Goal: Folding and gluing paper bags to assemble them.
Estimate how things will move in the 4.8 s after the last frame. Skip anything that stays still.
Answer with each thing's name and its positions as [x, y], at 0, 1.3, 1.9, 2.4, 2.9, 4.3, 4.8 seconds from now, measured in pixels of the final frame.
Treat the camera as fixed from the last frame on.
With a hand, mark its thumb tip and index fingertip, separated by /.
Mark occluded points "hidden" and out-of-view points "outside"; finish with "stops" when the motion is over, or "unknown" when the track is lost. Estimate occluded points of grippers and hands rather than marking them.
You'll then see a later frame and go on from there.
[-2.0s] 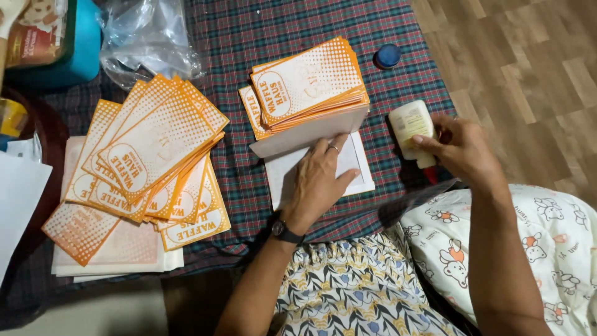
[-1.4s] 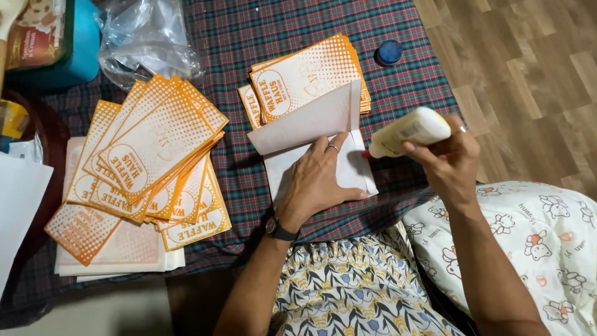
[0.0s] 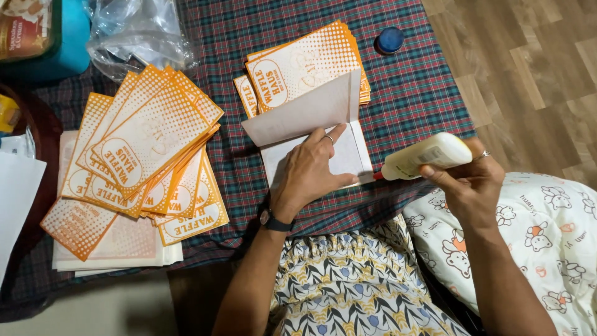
white glue bottle with red nozzle: [424, 157] [417, 114] stops
orange and white Waffle Haus paper bag: [310, 138] [302, 135] [307, 135] [313, 155] [314, 156] [313, 159] [313, 161]
left hand: [355, 181]/[343, 124] [337, 159]/[325, 167] [343, 164]/[342, 138] [357, 187]/[356, 179] [304, 199]/[304, 197] [300, 204]/[297, 198] [313, 198]/[295, 197]
right hand: [424, 171]/[437, 153] [424, 114]/[425, 99] [409, 103]/[399, 85] [385, 120]/[357, 101] [372, 171]/[366, 172] [362, 174]/[357, 176] [366, 180]/[348, 129]

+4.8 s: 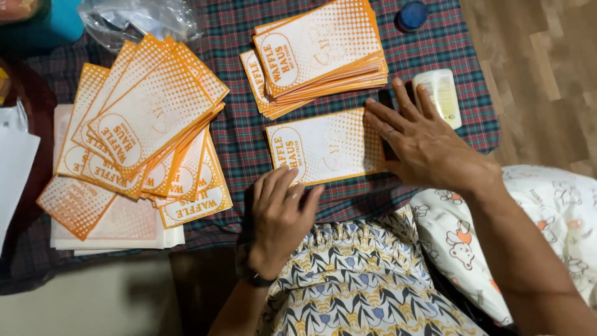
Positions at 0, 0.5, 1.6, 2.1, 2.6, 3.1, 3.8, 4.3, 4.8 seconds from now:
orange and white Waffle Haus paper bag: [325, 147] [323, 149] [335, 177] [155, 95] [145, 100] stops
orange and white Waffle Haus paper bag: [318, 45] [318, 45] [313, 43] [323, 139] [326, 139] [328, 135] [331, 144] [318, 128] [315, 119]
left hand: [323, 186]/[304, 184] [354, 142]/[349, 132] [313, 200]/[345, 158] [196, 114]/[148, 81] [327, 178]/[319, 150] [311, 144]/[305, 145] [320, 137]/[311, 132] [302, 120]/[301, 100] [297, 150]/[254, 108]
right hand: [378, 168]/[363, 113] [379, 166]/[361, 112] [365, 63]/[332, 40] [350, 170]/[336, 159] [405, 150]/[382, 128] [401, 152]/[377, 154] [353, 140]/[355, 131] [358, 120]/[350, 107] [361, 93]/[361, 74]

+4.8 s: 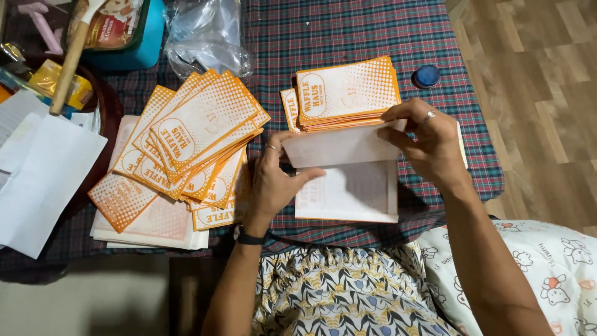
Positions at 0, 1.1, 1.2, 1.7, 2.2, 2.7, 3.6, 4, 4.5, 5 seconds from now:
white glue bottle with red nozzle: [461, 147] [461, 147] [461, 147] [461, 147] [461, 147] [461, 147] [461, 147] [461, 147] [461, 147] [441, 148]
orange and white Waffle Haus paper bag: [343, 149] [351, 169] [347, 172] [341, 174] [341, 174] [341, 176] [341, 174] [334, 178] [338, 177] [337, 158]
orange and white Waffle Haus paper bag: [345, 190] [157, 158] [92, 145] [119, 170] [128, 172] [118, 238] [125, 229] [110, 230] [119, 224] [119, 224]
left hand: [324, 174]/[293, 136] [59, 206]/[90, 192] [18, 213]/[8, 185] [102, 218]/[99, 191] [144, 212]/[111, 193] [75, 284]/[85, 265] [83, 254]/[92, 242] [127, 246]/[61, 220] [350, 225]/[352, 224] [371, 175]/[361, 153]
right hand: [383, 132]/[385, 118] [394, 161]/[405, 148] [385, 161]/[390, 151] [378, 163]/[380, 161] [379, 165]/[379, 164] [378, 169]/[377, 162] [376, 164]/[378, 161] [373, 172]/[369, 162] [372, 164]/[368, 155] [433, 146]/[464, 120]

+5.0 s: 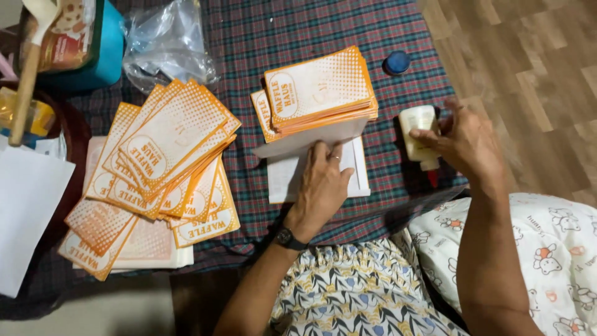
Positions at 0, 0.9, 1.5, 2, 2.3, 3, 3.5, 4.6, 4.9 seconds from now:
white glue bottle with red nozzle: [420, 134] [403, 138] [406, 148] [428, 161] [408, 171] [309, 197] [424, 131] [414, 133] [414, 133]
orange and white Waffle Haus paper bag: [315, 157] [311, 147] [312, 151] [311, 148] [309, 147] [305, 142] [309, 143] [317, 166] [317, 165]
left hand: [352, 170]/[340, 149] [356, 191]/[331, 138] [362, 205]/[330, 138] [352, 186]/[331, 137] [344, 189]/[331, 138] [313, 139]/[324, 155] [347, 174]/[335, 161] [301, 205]/[302, 198] [297, 204]/[298, 196]
right hand: [411, 133]/[441, 104] [390, 145]/[417, 127] [391, 159]/[415, 134] [427, 173]/[442, 168] [403, 185]/[421, 164] [306, 208]/[320, 184] [432, 115]/[452, 111] [366, 186]/[355, 185] [364, 187]/[355, 186]

